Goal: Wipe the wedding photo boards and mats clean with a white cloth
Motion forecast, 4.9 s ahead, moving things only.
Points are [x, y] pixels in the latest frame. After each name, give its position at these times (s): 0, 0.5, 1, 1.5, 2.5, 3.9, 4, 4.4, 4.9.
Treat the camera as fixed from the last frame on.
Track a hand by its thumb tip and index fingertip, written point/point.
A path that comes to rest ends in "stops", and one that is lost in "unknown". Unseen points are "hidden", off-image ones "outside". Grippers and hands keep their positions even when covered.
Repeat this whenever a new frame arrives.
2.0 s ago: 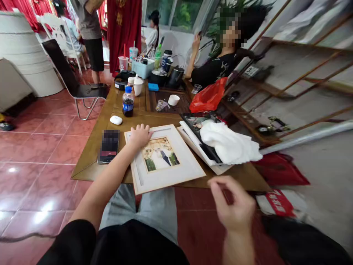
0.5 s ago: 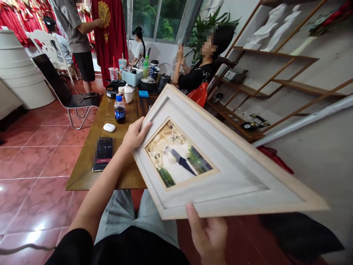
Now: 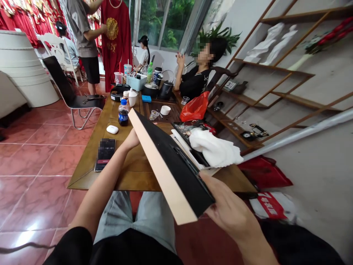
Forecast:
white framed wedding photo with black back: [171, 166] [169, 178] [170, 193] [168, 192] [161, 183] [155, 163] stops
white cloth: [215, 149] [215, 149] [215, 149] [215, 149] [215, 149] [210, 145] [210, 142] [167, 139] [165, 143]
left hand: [154, 128]/[157, 126] [147, 132]/[151, 140] [148, 151]/[154, 153] [148, 153]/[152, 156] [151, 150]/[153, 153] [152, 144]/[149, 136] [152, 144]/[150, 136] [152, 144]/[149, 136] [149, 142]/[149, 136]
right hand: [198, 197]/[203, 177] [195, 208]/[194, 189] [206, 218]/[191, 202] [197, 219]/[182, 203] [174, 214]/[171, 199] [202, 145]/[204, 134] [205, 143]/[206, 133] [166, 141]/[163, 130] [155, 145]/[152, 135]

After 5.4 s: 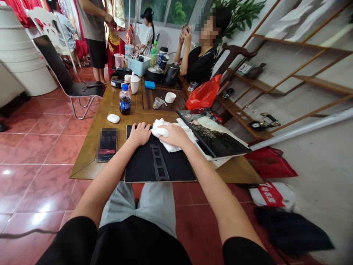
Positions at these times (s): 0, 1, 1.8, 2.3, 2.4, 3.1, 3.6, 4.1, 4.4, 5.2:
white cloth: [170, 135] [180, 165] [171, 161] [181, 149] [181, 137] [160, 132] [162, 148] [167, 176] [175, 189] [170, 135]
right hand: [159, 136]/[157, 129] [177, 178]/[170, 166] [164, 173]/[164, 145] [180, 151]/[179, 134] [178, 139]/[181, 122] [158, 137]/[153, 125] [163, 157]/[153, 145] [173, 194]/[154, 176] [188, 203]/[165, 181] [167, 143]/[159, 132]

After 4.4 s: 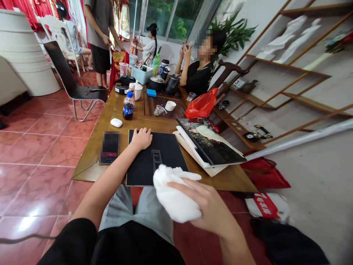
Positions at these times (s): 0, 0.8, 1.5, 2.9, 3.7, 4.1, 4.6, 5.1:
white cloth: [175, 193] [171, 141] [175, 158] [183, 168] [166, 164] [171, 189] [190, 160] [161, 159]
left hand: [151, 135]/[151, 130] [150, 134]/[147, 132] stops
right hand: [188, 207]/[166, 185] [168, 148]/[160, 138] [177, 172]/[164, 157] [183, 183]/[176, 162] [166, 181]/[153, 166] [179, 212]/[160, 192] [188, 177]/[189, 156] [155, 175]/[144, 160]

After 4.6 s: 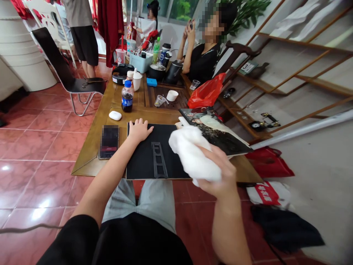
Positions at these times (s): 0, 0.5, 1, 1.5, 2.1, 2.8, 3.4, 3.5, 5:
white cloth: [193, 153] [162, 152] [153, 175] [181, 133] [156, 150] [156, 154] [191, 132] [189, 123] [177, 177]
left hand: [153, 127]/[146, 125] [152, 126]/[146, 124] [153, 126]/[146, 124] [152, 127]/[147, 125] [151, 125]/[145, 123] [143, 122]/[138, 120] [143, 123]/[140, 123] stops
right hand: [191, 171]/[192, 149] [156, 169]/[145, 154] [155, 202]/[136, 183] [173, 148]/[176, 128] [154, 169]/[142, 157] [154, 176]/[138, 163] [187, 144]/[192, 124] [182, 136]/[186, 118] [185, 193]/[167, 177]

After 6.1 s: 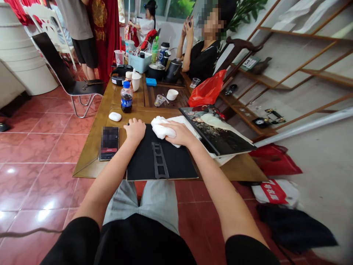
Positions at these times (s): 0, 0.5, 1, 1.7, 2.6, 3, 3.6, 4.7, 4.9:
white cloth: [167, 130] [171, 135] [179, 162] [175, 164] [156, 169] [166, 166] [151, 168] [163, 166] [175, 162]
left hand: [143, 124]/[140, 125] [141, 124]/[139, 124] [141, 124]/[138, 124] [150, 127]/[146, 126] stops
right hand: [165, 137]/[158, 125] [168, 147]/[161, 135] [181, 183]/[168, 165] [163, 179]/[156, 160] [149, 193]/[140, 171] [167, 184]/[157, 168] [143, 192]/[132, 172] [161, 185]/[151, 168] [173, 177]/[166, 162]

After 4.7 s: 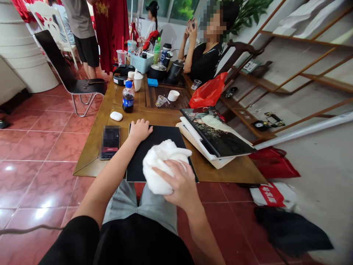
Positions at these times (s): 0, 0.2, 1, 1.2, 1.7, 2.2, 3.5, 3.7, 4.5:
white cloth: [164, 166] [177, 162] [174, 166] [176, 170] [172, 153] [178, 171] [152, 169] [166, 167] [150, 171]
right hand: [162, 185]/[152, 168] [174, 177]/[168, 162] [173, 187]/[159, 172] [178, 190]/[164, 174] [164, 164]/[158, 152] [176, 189]/[165, 173] [144, 193]/[134, 176] [160, 187]/[150, 170] [140, 197]/[130, 177]

